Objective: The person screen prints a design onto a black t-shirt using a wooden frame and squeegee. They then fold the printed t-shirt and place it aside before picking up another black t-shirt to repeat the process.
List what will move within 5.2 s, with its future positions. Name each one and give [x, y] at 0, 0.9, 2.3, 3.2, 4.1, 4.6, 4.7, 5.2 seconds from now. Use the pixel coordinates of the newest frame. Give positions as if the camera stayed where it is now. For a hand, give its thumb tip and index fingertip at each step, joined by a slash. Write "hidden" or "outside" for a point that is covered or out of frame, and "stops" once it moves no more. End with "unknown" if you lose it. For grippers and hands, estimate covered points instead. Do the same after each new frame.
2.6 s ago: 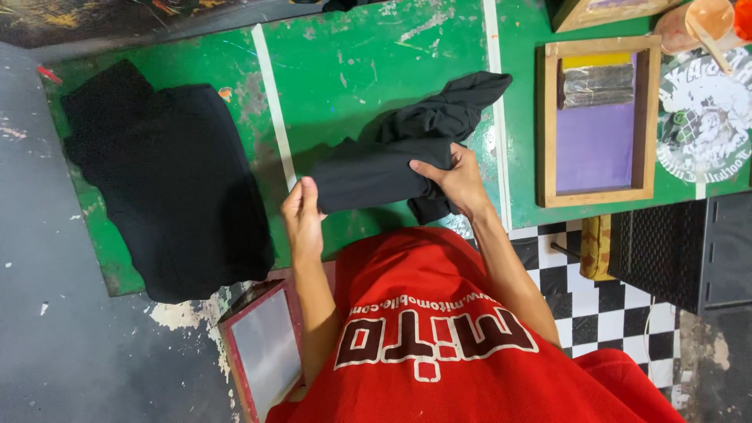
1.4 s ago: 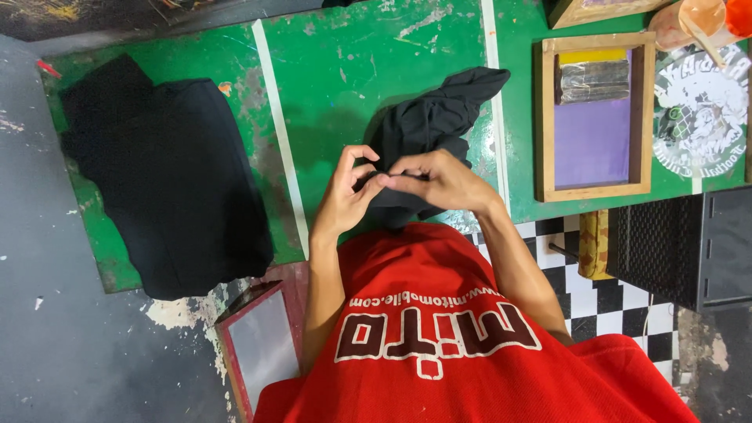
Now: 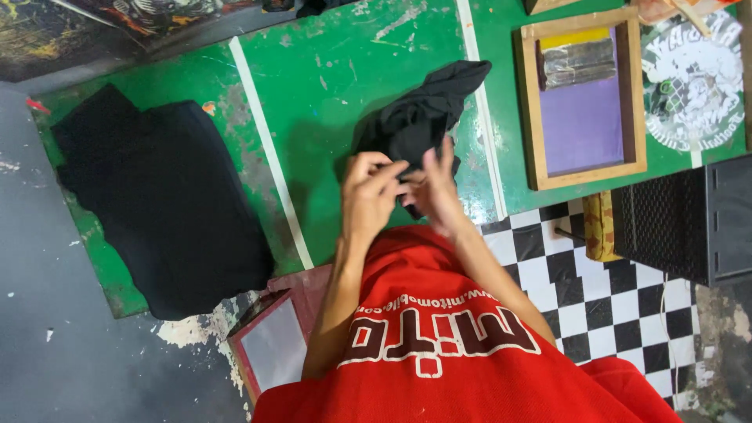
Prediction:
black t-shirt: [417, 123] [399, 130] [407, 130] [405, 133] [413, 147] [403, 147] [406, 123] [384, 166]
left hand: [391, 176]/[405, 165] [303, 150]/[301, 144] [348, 142]/[341, 106] [382, 151]/[387, 148] [376, 155]/[356, 143] [373, 165]/[362, 171] [369, 176]/[359, 182] [358, 172]/[358, 181]
right hand: [432, 153]/[444, 140] [392, 166]/[388, 136] [362, 195]/[366, 91] [382, 160]/[375, 146] [389, 133]/[379, 126] [368, 166]/[354, 133] [367, 169]/[357, 156] [363, 145]/[354, 133]

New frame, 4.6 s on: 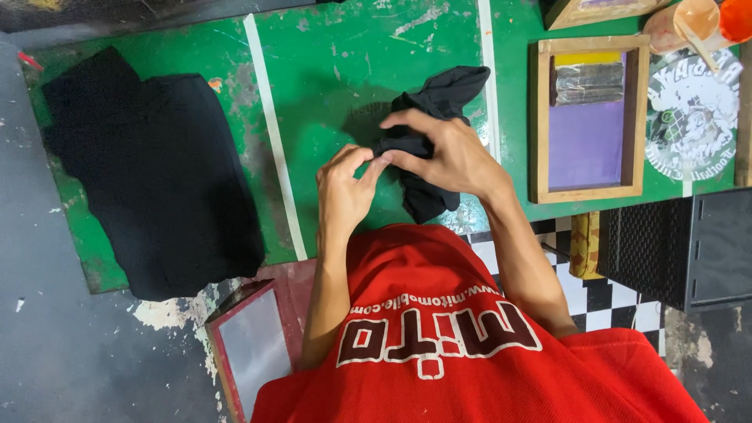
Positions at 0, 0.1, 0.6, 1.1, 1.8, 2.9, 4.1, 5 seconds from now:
black t-shirt: [423, 143] [429, 119] [404, 160] [413, 147] [389, 140] [389, 162] [399, 172] [430, 117]
left hand: [388, 159]/[376, 163] [383, 170]/[373, 174] [373, 164]/[372, 173] [346, 156]/[354, 146] [379, 194]/[393, 174] [370, 182]/[370, 187] [326, 119]/[328, 114] [395, 148]/[396, 147]
right hand: [389, 158]/[379, 123] [387, 161]/[377, 147] [391, 135]/[384, 122] [474, 91]/[473, 82] [378, 196]/[376, 169] [387, 194]/[377, 185] [495, 181]/[482, 182] [429, 157]/[459, 46]

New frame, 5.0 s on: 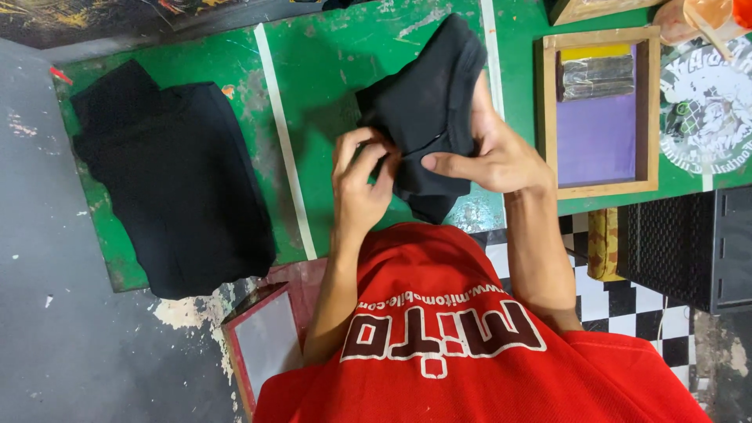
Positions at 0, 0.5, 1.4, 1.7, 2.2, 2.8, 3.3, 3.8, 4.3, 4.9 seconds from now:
black t-shirt: [425, 118] [439, 117] [412, 146] [412, 128] [422, 122] [408, 139] [419, 129] [425, 146] [416, 131] [412, 143]
left hand: [393, 150]/[393, 148] [418, 161]/[414, 145] [380, 146]/[387, 130] [319, 150]/[323, 135] [384, 169]/[364, 175] [326, 170]/[304, 160] [333, 177]/[334, 156] [339, 167]/[326, 192] [360, 184]/[368, 182] [321, 208]/[336, 204]
right hand: [426, 157]/[450, 48] [439, 156]/[477, 41] [406, 181]/[375, 217] [539, 137]/[472, 81] [375, 169]/[405, 153] [429, 188]/[439, 195] [505, 166]/[502, 142] [514, 123]/[463, 119] [372, 198]/[388, 161] [439, 161]/[448, 156]

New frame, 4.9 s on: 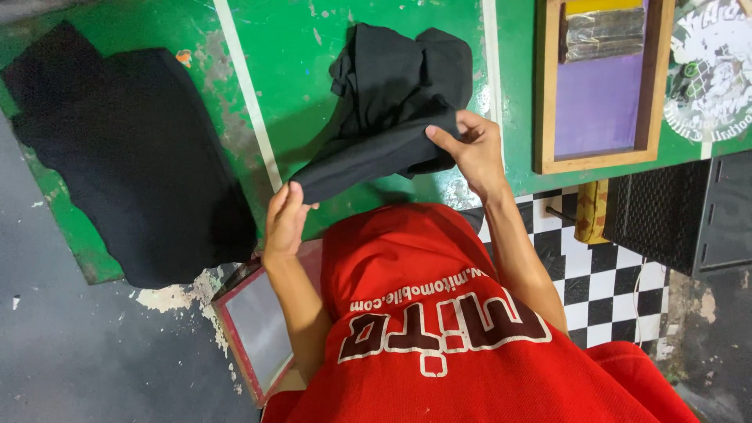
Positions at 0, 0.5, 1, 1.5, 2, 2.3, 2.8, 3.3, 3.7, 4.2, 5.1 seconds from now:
black t-shirt: [394, 108] [398, 95] [397, 96] [393, 98] [399, 93] [400, 92] [400, 108] [398, 91] [393, 94] [396, 110] [402, 124]
left hand: [296, 182]/[313, 177] [391, 176]/[400, 158] [387, 171]/[396, 160] [375, 163]/[380, 131] [385, 169]/[396, 160] [416, 186]/[418, 175] [390, 190]/[392, 185] [335, 168]/[333, 146] [372, 183]/[361, 169] [359, 177]/[350, 158] [362, 151]/[360, 148]
right hand: [424, 129]/[434, 122] [397, 178]/[394, 182] [389, 187]/[392, 174] [410, 146]/[412, 141] [425, 151]/[444, 133] [415, 159]/[437, 127] [457, 152]/[449, 131] [355, 180]/[344, 128] [359, 141]/[361, 134] [467, 108]/[477, 115] [479, 164]/[468, 154]

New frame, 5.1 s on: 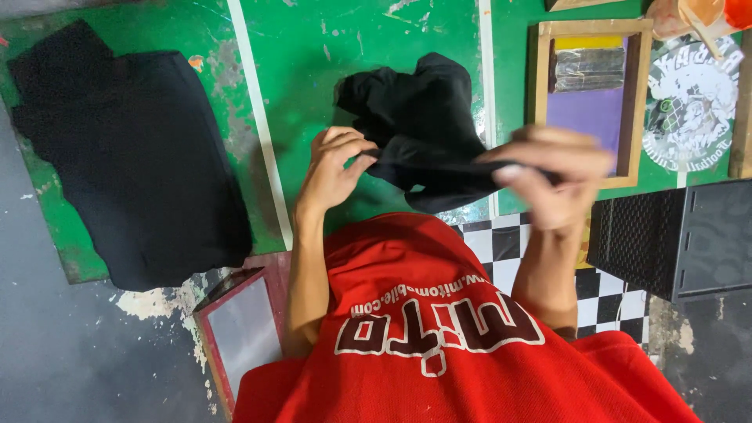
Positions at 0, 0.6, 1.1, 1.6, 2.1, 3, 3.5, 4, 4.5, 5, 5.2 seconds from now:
black t-shirt: [421, 132] [396, 139] [399, 137] [402, 140] [411, 142] [418, 117] [398, 118] [407, 122] [414, 129] [405, 127] [406, 131]
left hand: [376, 157]/[375, 154] [366, 172]/[356, 171] [370, 179]/[368, 175] [390, 152]/[374, 122] [350, 163]/[359, 141] [335, 156]/[367, 128] [343, 147]/[336, 116] [343, 162]/[353, 144] [364, 142]/[359, 139] [369, 164]/[375, 157] [351, 157]/[352, 153]
right hand: [497, 168]/[486, 160] [440, 151]/[435, 143] [386, 187]/[386, 172] [402, 147]/[381, 142] [452, 105]/[454, 97] [494, 134]/[429, 103] [432, 170]/[441, 162] [465, 169]/[472, 144] [505, 113]/[426, 136] [390, 152]/[412, 142] [409, 152]/[427, 142]

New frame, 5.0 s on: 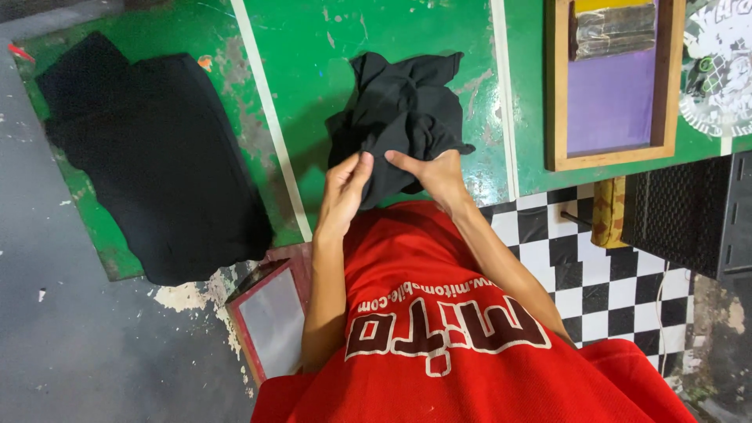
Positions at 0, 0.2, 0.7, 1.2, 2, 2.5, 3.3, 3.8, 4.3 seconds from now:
black t-shirt: [397, 123] [399, 127] [392, 135] [397, 123] [361, 127] [349, 100] [400, 160] [393, 137] [404, 139]
left hand: [365, 164]/[371, 156] [346, 158]/[348, 153] [314, 188]/[319, 181] [384, 171]/[386, 162] [241, 115]/[241, 99] [311, 116]/[298, 93] [336, 149]/[347, 139] [376, 144]/[373, 149] [407, 160]/[397, 117]
right hand: [381, 151]/[405, 139] [402, 149]/[422, 136] [436, 139]/[432, 139] [398, 168]/[394, 167] [389, 173]/[407, 127] [400, 177]/[396, 147] [445, 130]/[470, 67] [398, 161]/[417, 138] [435, 139]/[432, 141]

